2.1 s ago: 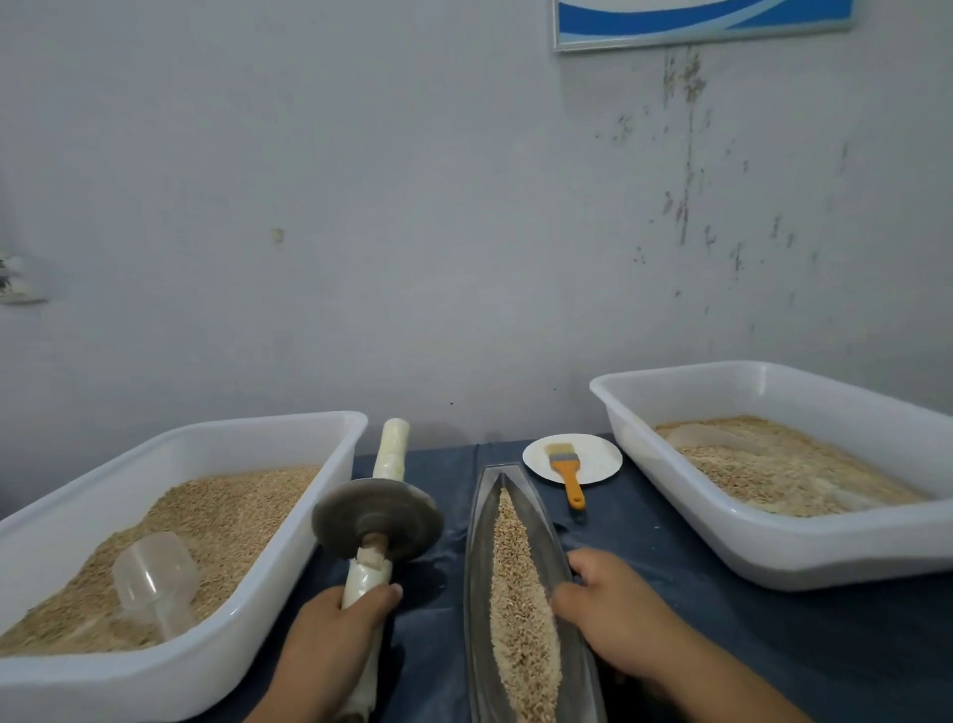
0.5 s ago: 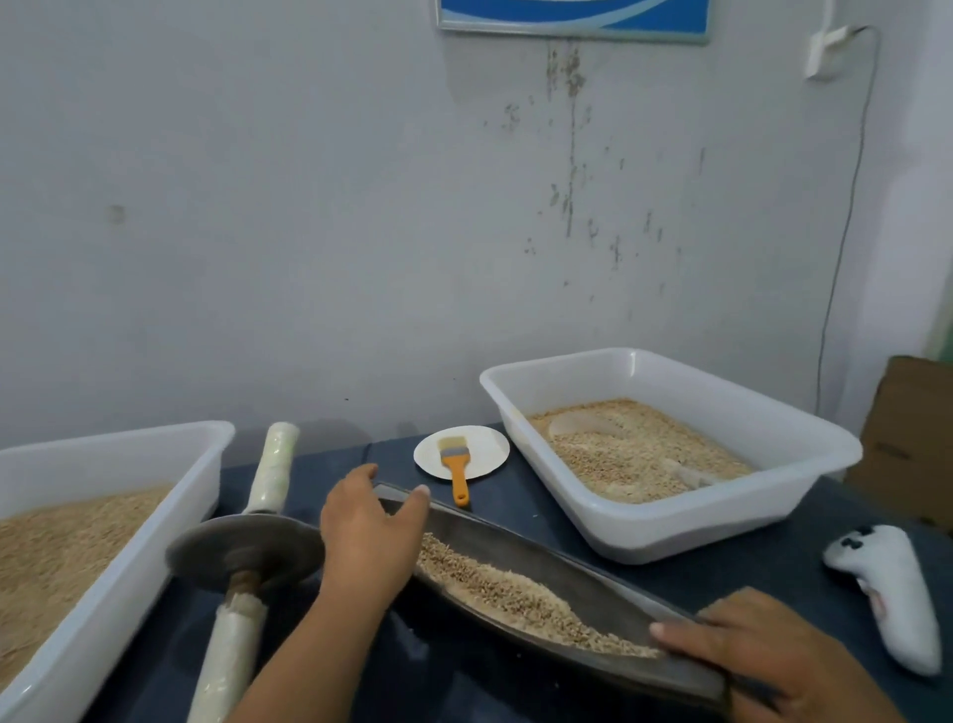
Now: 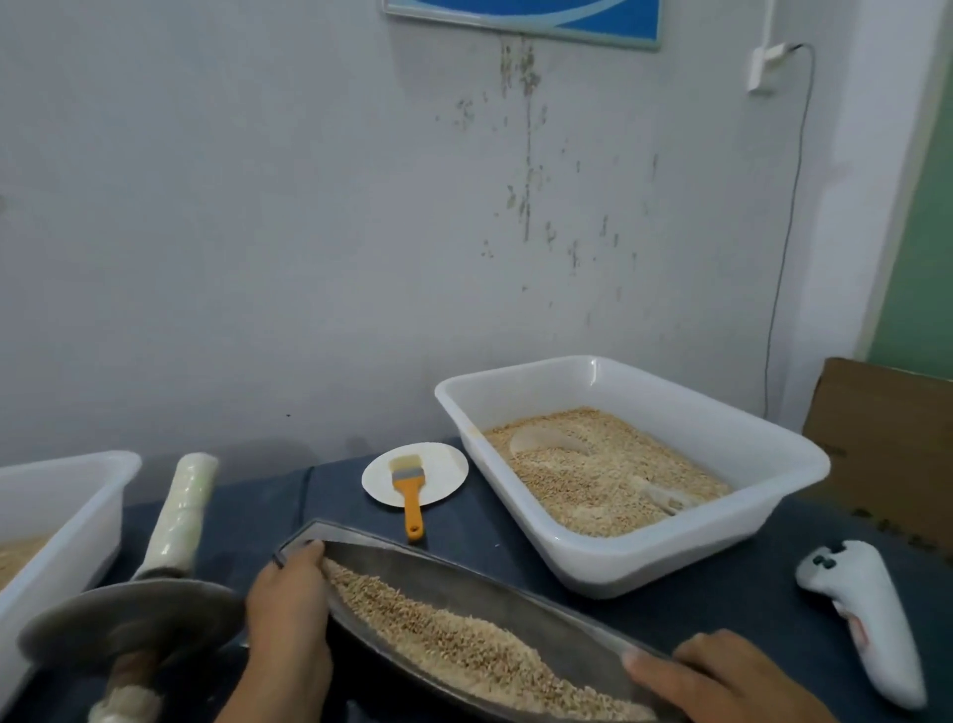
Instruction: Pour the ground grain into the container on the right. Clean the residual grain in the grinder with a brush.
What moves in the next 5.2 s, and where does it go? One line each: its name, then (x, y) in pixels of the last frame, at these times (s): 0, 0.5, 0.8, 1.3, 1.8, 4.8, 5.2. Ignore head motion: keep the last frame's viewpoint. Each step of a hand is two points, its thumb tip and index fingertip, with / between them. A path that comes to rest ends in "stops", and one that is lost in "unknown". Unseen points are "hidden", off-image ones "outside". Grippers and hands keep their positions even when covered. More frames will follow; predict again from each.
boat-shaped metal grinder trough: (560, 524) (602, 421) (622, 373) (610, 400) (593, 431) (348, 593) (371, 718)
orange-handled brush: (410, 490) (410, 490) (410, 490) (410, 490) (410, 490) (407, 483) (366, 475)

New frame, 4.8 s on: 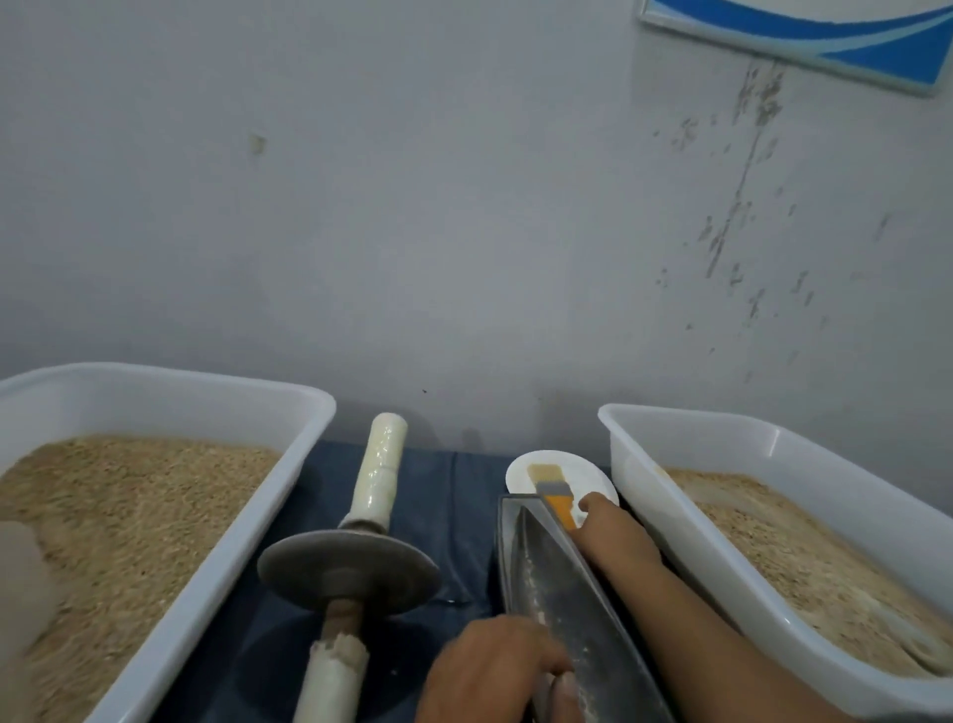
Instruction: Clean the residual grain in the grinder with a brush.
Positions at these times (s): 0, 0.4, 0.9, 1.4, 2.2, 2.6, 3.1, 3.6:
boat-shaped metal grinder trough: (578, 626) outside stops
orange-handled brush: (558, 502) (578, 501) (587, 672) (566, 586) (566, 559) (619, 601) outside outside
left hand: (609, 691)/(520, 718) (546, 659)/(546, 672) (527, 650)/(537, 655) (513, 623)/(528, 638) (499, 618)/(510, 638) (503, 623)/(514, 641) (501, 626)/(513, 639) (534, 654)/(540, 665)
right hand: (550, 528)/(578, 510) (627, 524)/(608, 513) (606, 623)/(634, 648) (592, 573)/(578, 552) (535, 504)/(576, 570) (615, 511)/(635, 579) (699, 539)/(727, 652) (683, 654)/outside

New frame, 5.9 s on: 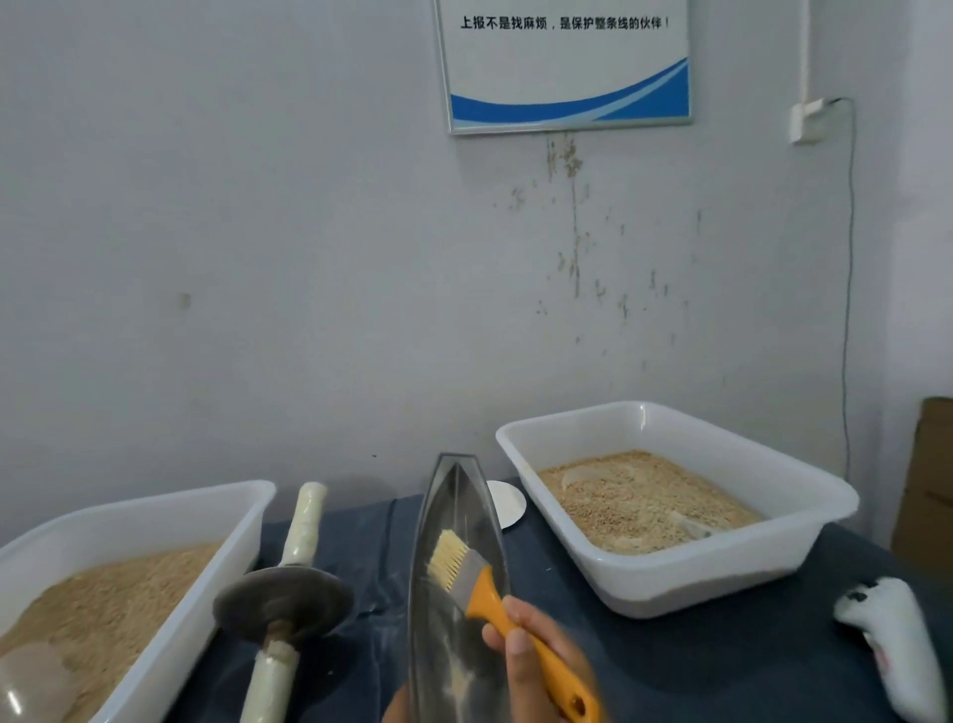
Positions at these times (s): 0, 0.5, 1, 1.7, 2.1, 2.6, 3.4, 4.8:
boat-shaped metal grinder trough: hidden hidden (572, 461) (569, 474) (572, 472) (576, 478) (587, 481) (596, 486)
orange-handled brush: hidden hidden (594, 466) (629, 450) (609, 468) (603, 452) (628, 417) (658, 423)

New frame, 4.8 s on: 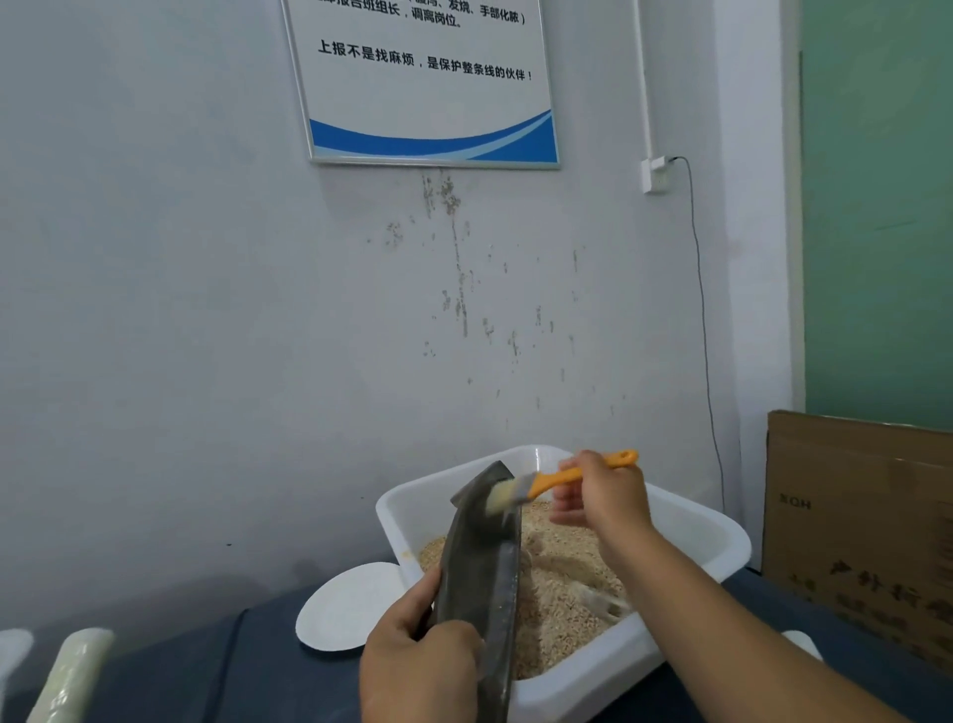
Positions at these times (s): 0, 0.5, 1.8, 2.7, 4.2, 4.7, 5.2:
boat-shaped metal grinder trough: (479, 589) (481, 598) (478, 586) (258, 717) hidden outside outside
orange-handled brush: (551, 480) (523, 563) (597, 486) (358, 599) hidden (361, 611) (361, 611)
metal grinding wheel with white handles: (70, 678) (70, 678) (70, 678) (70, 678) (70, 678) (70, 678) outside
left hand: (472, 643)/(459, 563) (474, 647)/(458, 560) (471, 647)/(457, 563) outside unknown
right hand: (574, 462)/(556, 474) (530, 509)/(523, 544) (591, 468)/(574, 485) (336, 622)/(317, 613) unknown

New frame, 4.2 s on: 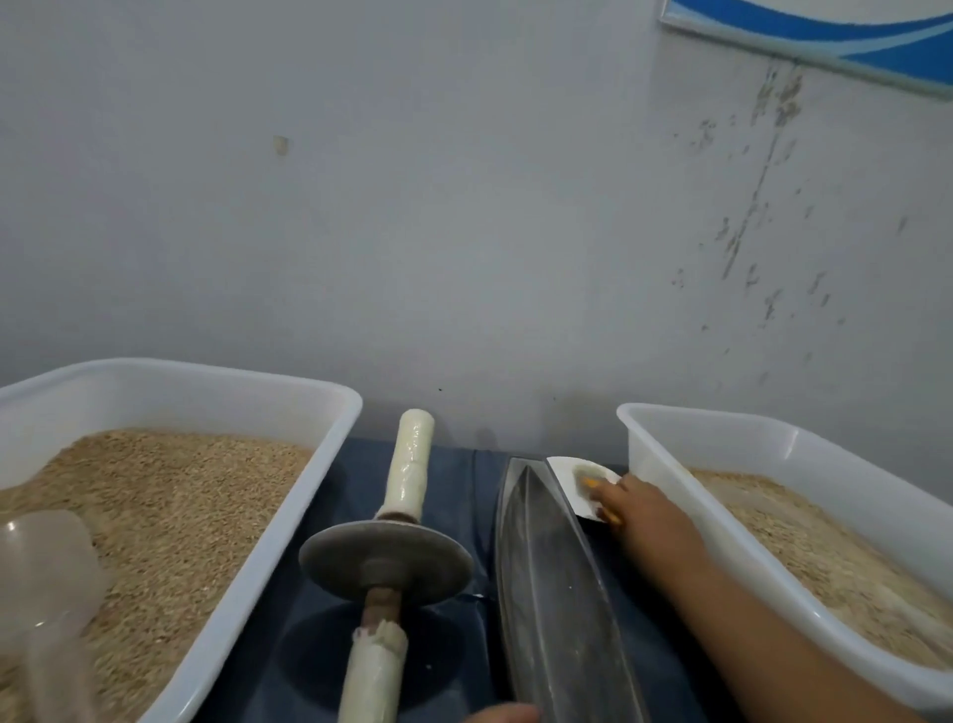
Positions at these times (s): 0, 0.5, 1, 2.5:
metal grinding wheel with white handles: (387, 562) (387, 562) (386, 555) (541, 571)

